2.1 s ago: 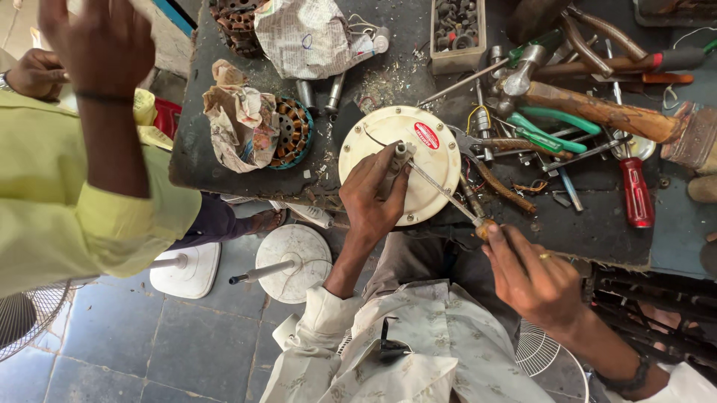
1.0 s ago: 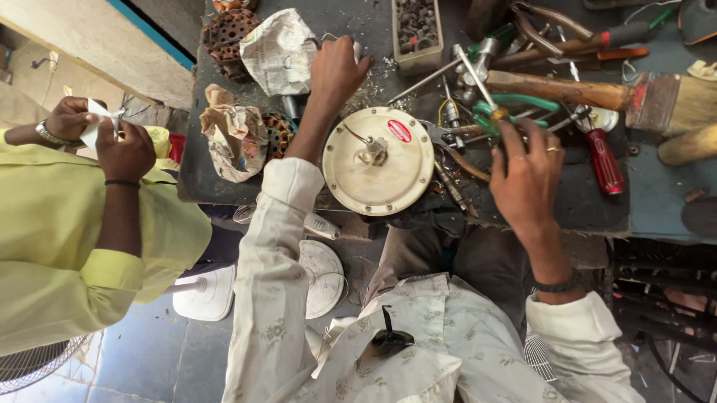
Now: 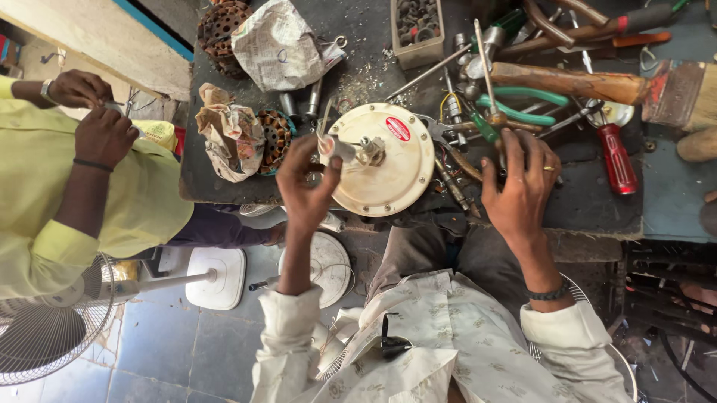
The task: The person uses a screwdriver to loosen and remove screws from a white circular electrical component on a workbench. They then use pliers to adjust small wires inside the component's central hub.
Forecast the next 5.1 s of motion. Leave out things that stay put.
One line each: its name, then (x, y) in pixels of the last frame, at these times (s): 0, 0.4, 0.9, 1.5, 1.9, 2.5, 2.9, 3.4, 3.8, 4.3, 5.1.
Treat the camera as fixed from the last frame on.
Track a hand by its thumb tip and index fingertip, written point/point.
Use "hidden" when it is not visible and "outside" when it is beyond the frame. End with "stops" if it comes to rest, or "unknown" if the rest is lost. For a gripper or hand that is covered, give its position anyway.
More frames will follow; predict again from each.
small white capacitor with wires: (335, 149) (347, 157) (349, 157) (344, 151) (345, 127) (380, 137) (373, 134) stops
left hand: (340, 157)/(334, 136) (355, 171)/(338, 148) (359, 171)/(338, 148) (346, 155)/(343, 137) (348, 133)/(346, 109) (385, 160)/(389, 143) (385, 158)/(386, 145) (383, 159)/(384, 146) (387, 157)/(383, 145) (386, 154)/(382, 141) (384, 159)/(384, 145)
right hand: (485, 162)/(506, 131) (486, 163)/(507, 134) (487, 164)/(507, 136) (480, 172)/(497, 149) (411, 136)/(411, 112) (405, 148)/(409, 146) (403, 154)/(408, 146) (395, 160)/(399, 149) (397, 172)/(401, 164) (400, 172)/(403, 167) (400, 163)/(403, 154)

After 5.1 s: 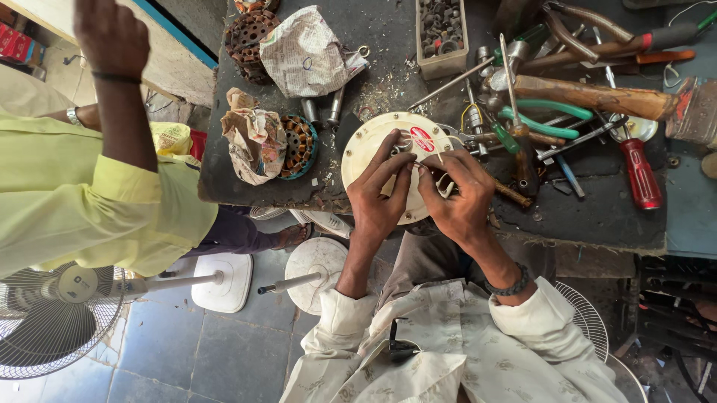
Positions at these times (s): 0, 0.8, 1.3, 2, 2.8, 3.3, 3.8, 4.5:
left hand: (408, 166)/(410, 153) (404, 180)/(409, 164) (418, 181)/(422, 166) (421, 172)/(422, 160) (423, 173)/(423, 160) (424, 174)/(423, 159) (419, 173)/(421, 155) (415, 173)/(419, 160)
right hand: (425, 170)/(429, 162) (417, 178)/(422, 171) (432, 182)/(439, 180) (446, 151)/(451, 141) (438, 167)/(435, 160) (435, 172)/(434, 157) (433, 169)/(434, 160) (444, 168)/(438, 172)

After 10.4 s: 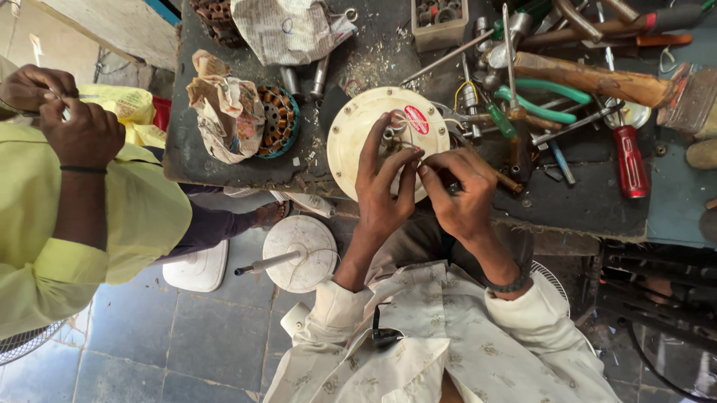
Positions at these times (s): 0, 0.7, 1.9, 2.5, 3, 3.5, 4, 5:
left hand: (409, 162)/(412, 149) (406, 148)/(406, 134) (418, 151)/(417, 142) (414, 153)/(415, 143) (419, 160)/(413, 144) (410, 149)/(408, 147) (412, 149)/(410, 141) (419, 153)/(413, 136)
right hand: (430, 164)/(432, 156) (426, 149)/(431, 140) (446, 140)/(449, 128) (436, 152)/(425, 133) (424, 153)/(426, 137) (425, 154)/(425, 138) (432, 140)/(424, 138) (441, 152)/(441, 138)

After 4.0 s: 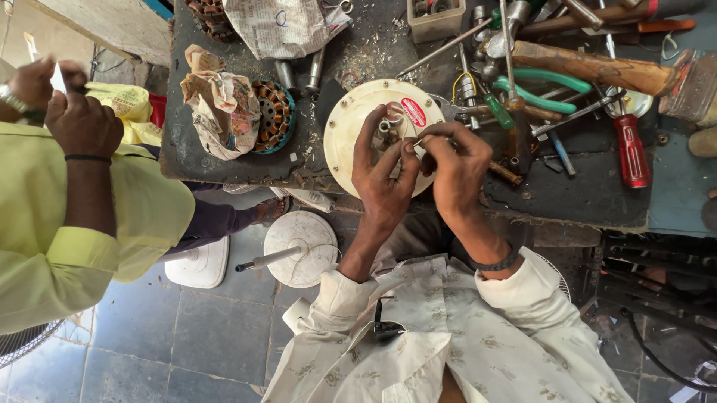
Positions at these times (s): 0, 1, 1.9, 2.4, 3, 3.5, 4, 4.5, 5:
right hand: (431, 137)/(424, 135) (441, 149)/(440, 135) (437, 157)/(442, 143) (440, 154)/(440, 146) (438, 159)/(439, 149) (442, 157)/(435, 156) (433, 157)/(437, 154) (435, 158)/(440, 149) (542, 96)/(562, 82)

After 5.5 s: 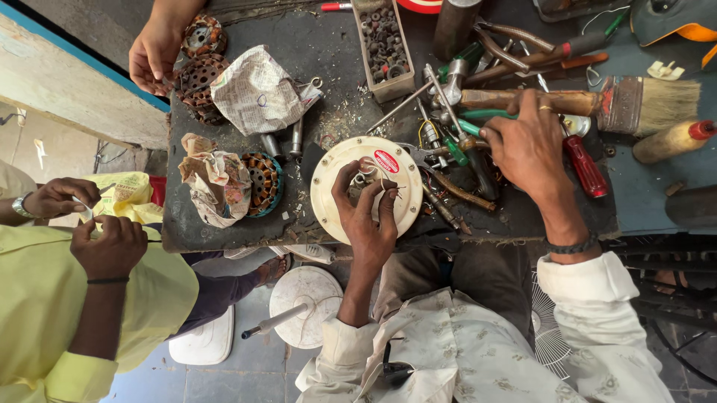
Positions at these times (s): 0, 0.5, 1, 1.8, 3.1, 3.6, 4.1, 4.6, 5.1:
green-handled pliers: (479, 122) (478, 122) (536, 58) (438, 193) (421, 191) (422, 186) (422, 185) (486, 142) (492, 154)
left hand: (393, 191)/(389, 185) (393, 190)/(389, 184) (392, 189)/(388, 182) (384, 189)/(382, 182) (390, 190)/(387, 181) (390, 188)/(386, 181) (392, 189)/(386, 182) (390, 188)/(383, 179) (375, 211)/(374, 203)
right hand: (482, 136)/(493, 125) (480, 136)/(490, 131) (607, 57)/(602, 74) (420, 193)/(431, 182) (409, 196)/(421, 180) (409, 190)/(422, 181) (416, 191)/(421, 174) (460, 137)/(485, 140) (468, 174)/(490, 115)

